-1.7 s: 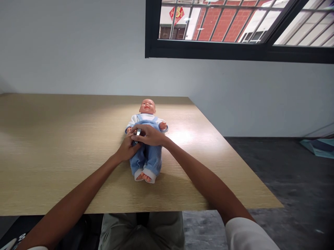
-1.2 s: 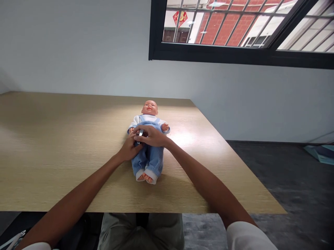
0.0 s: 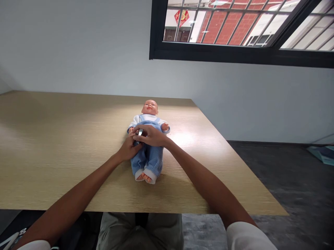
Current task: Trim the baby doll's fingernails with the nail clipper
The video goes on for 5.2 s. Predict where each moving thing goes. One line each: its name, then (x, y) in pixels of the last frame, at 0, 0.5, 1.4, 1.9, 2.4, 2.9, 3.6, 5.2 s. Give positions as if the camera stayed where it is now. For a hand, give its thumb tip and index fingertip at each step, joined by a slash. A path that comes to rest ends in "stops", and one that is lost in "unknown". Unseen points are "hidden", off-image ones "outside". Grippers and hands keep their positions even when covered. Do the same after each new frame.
silver nail clipper: (140, 135) (139, 134) (140, 135) (140, 135) (141, 134) (145, 130) (153, 132) (152, 134)
left hand: (143, 142)/(144, 139) (141, 141)/(141, 137) (143, 142)/(146, 137) (144, 142)/(147, 138) (145, 140)/(144, 141) (145, 138)/(145, 138) (142, 138)/(144, 139) (57, 246)/(56, 246)
right hand: (132, 138)/(132, 136) (131, 138)/(132, 135) (133, 137)/(132, 135) (133, 136)/(133, 134) (134, 135)/(132, 133) (137, 131)/(138, 129) (149, 129)/(152, 128) (150, 130)/(153, 129)

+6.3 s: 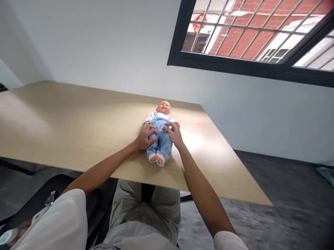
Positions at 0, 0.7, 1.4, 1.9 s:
silver nail clipper: (165, 130) (166, 128) (174, 133) (173, 140)
left hand: (156, 136)/(157, 134) (154, 135)/(154, 127) (146, 134)/(144, 136) (147, 145)/(145, 140)
right hand: (163, 125)/(164, 124) (162, 123)/(164, 123) (173, 132)/(179, 131) (172, 142)/(174, 142)

